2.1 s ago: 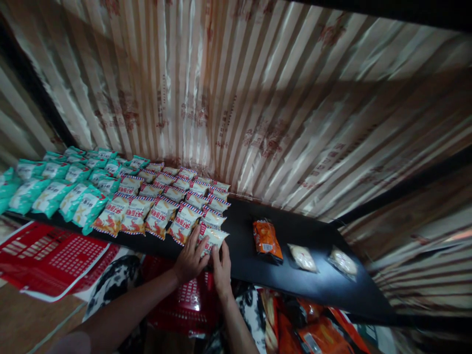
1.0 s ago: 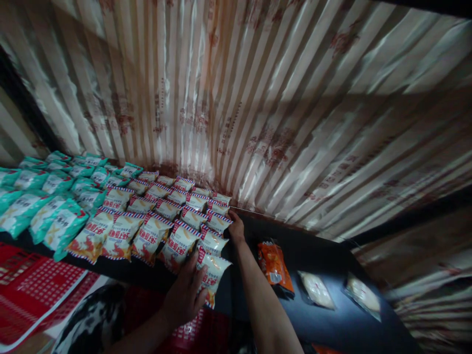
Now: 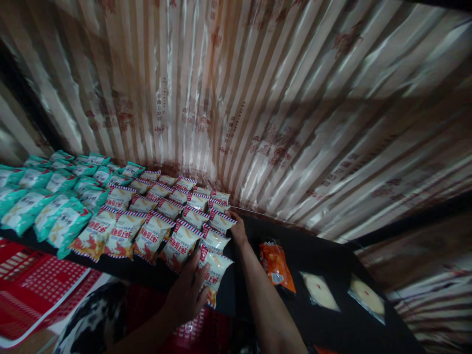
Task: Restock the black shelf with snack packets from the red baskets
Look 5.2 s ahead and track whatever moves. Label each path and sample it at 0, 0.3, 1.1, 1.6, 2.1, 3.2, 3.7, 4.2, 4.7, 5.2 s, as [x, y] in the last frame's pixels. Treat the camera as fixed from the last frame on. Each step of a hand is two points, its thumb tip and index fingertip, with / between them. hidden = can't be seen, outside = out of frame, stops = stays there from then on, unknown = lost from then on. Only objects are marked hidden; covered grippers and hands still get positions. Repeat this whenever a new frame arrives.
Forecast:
white snack packet with striped edges: [214, 273] [214, 272] [214, 271] [214, 270] [214, 269] [212, 269] [213, 268] stops
right hand: [225, 214]/[224, 213] [222, 217]/[224, 215] [229, 210]/[229, 210] [228, 215]/[229, 213] [225, 222]/[224, 222] [224, 237]/[224, 238] [226, 234]/[227, 233] [225, 229]/[226, 228] [234, 247]/[235, 241] [210, 283]/[217, 266]

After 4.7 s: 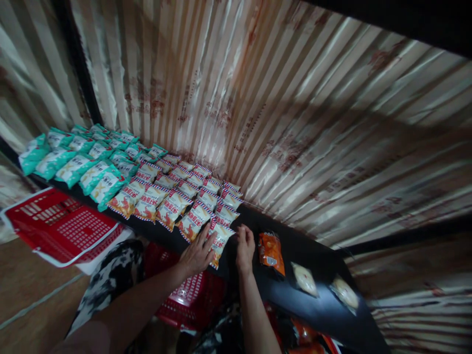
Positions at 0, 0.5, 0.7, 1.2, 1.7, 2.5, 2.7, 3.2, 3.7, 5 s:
white snack packet with striped edges: [219, 239] [221, 238] [221, 237] [215, 236] [213, 235] [213, 233] [213, 233] [211, 236] stops
left hand: [212, 251]/[217, 233] [212, 254]/[216, 236] [197, 246]/[203, 230] [185, 244]/[190, 231] [189, 238]/[190, 227] [195, 225]/[191, 209] stops
right hand: [242, 229]/[241, 226] [220, 250]/[225, 241] [223, 249]/[230, 241] [218, 246]/[224, 237] [216, 245]/[220, 237] [214, 241]/[217, 235] [212, 243]/[221, 235] [226, 232]/[235, 222] [214, 195]/[210, 193] [207, 191]/[203, 191]

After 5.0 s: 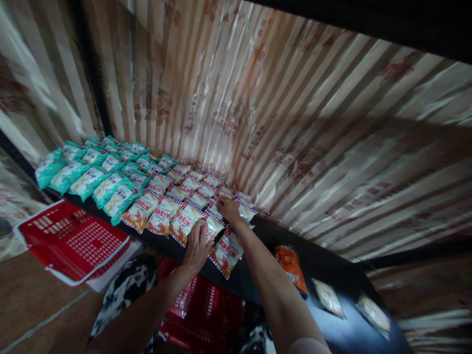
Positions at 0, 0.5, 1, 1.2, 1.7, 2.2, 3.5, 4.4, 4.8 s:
left hand: [212, 241]/[208, 224] [209, 243]/[211, 229] [208, 272]/[216, 259] [209, 277]/[217, 263] [211, 282]/[220, 267] [215, 283]/[223, 267] [217, 287]/[227, 271] [219, 278]/[227, 266] [218, 278]/[227, 266]
right hand: [220, 203]/[215, 202] [246, 216]/[244, 208] [240, 268]/[250, 255] [237, 262]/[244, 251] [237, 263]/[246, 250] [235, 261]/[245, 248] [233, 258]/[241, 246] [259, 238]/[250, 228] [258, 237]/[244, 228]

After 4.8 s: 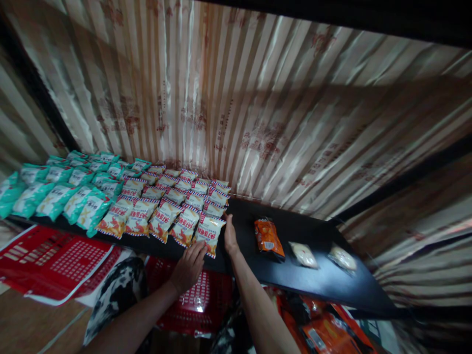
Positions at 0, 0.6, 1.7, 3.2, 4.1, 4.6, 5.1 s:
orange snack packet: [268, 238] [268, 238] [268, 238] [266, 262] outside outside [338, 311]
left hand: [200, 261]/[207, 248] [200, 264]/[206, 249] [207, 288]/[218, 277] [277, 278]/[272, 281] outside outside [358, 340]/[345, 325]
right hand: [231, 215]/[220, 212] [234, 232]/[226, 227] [226, 268]/[221, 261] [275, 298]/[269, 274] outside outside [386, 342]/[361, 322]

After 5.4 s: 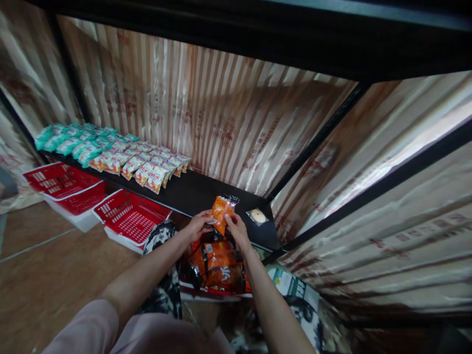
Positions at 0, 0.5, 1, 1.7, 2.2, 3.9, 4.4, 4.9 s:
orange snack packet: [222, 213] [216, 219] [214, 223] [212, 227] [215, 220] [211, 196] [206, 188] [200, 187]
right hand: [227, 214]/[227, 212] [220, 215]/[218, 213] [215, 224]/[214, 219] [214, 234]/[213, 230] [217, 226]/[215, 227] unknown

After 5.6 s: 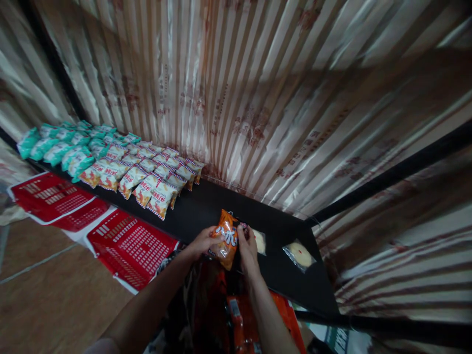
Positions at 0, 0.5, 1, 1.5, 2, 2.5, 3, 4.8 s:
orange snack packet: [225, 239] [232, 245] [228, 233] [225, 225] [219, 211] [217, 193] [211, 184] [207, 180]
left hand: [226, 238]/[226, 232] [229, 245]/[231, 237] [223, 241]/[224, 230] [221, 228]/[218, 223] [211, 211]/[208, 210] [209, 194]/[206, 193] [202, 188]/[201, 186] [199, 190]/[200, 186]
right hand: [240, 225]/[241, 225] [251, 222]/[249, 232] [244, 217]/[238, 222] [222, 231]/[222, 229] [215, 218]/[217, 215] [212, 200]/[214, 198] [207, 191]/[209, 190] [206, 188]/[211, 185]

